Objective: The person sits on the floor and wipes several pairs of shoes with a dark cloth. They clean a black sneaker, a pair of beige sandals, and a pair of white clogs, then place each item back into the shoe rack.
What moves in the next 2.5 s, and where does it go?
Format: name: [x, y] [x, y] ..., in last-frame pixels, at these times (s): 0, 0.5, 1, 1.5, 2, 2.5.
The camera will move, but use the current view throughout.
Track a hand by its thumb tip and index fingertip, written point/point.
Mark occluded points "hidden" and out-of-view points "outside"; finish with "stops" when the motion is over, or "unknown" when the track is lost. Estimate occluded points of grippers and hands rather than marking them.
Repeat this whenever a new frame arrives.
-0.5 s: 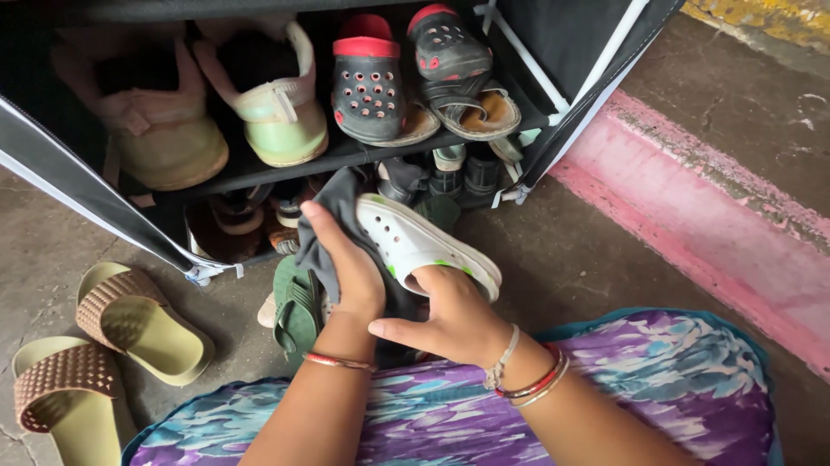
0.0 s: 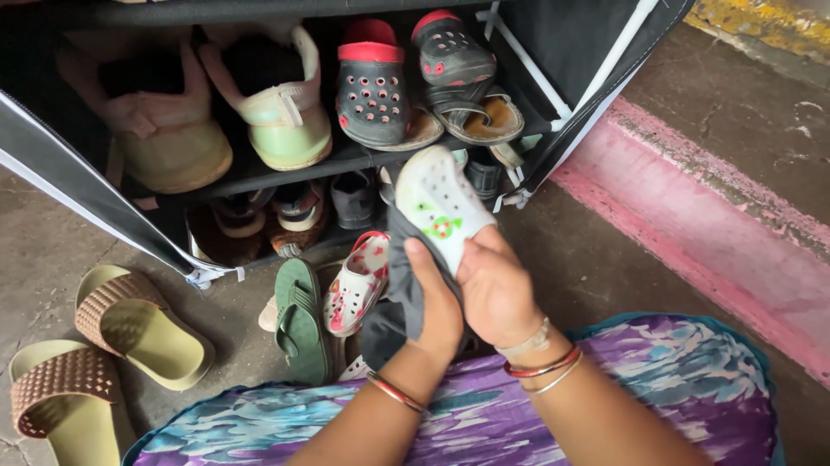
white clog with green accents: [441, 207] [509, 200] [513, 223] [476, 210] [444, 229] [446, 232]
dark gray cloth: [405, 278] [429, 276] [432, 291] [446, 281] [403, 241] [379, 272]
left hand: [415, 242]/[435, 213] [425, 248]/[484, 232] [408, 225]/[457, 228] [478, 256]/[473, 253] [441, 217]/[428, 215] [369, 195]/[388, 221]
right hand: [467, 247]/[441, 201] [541, 197]/[509, 176] [515, 210]/[490, 205] [510, 191]/[467, 201] [457, 215]/[426, 209] [479, 210]/[414, 216]

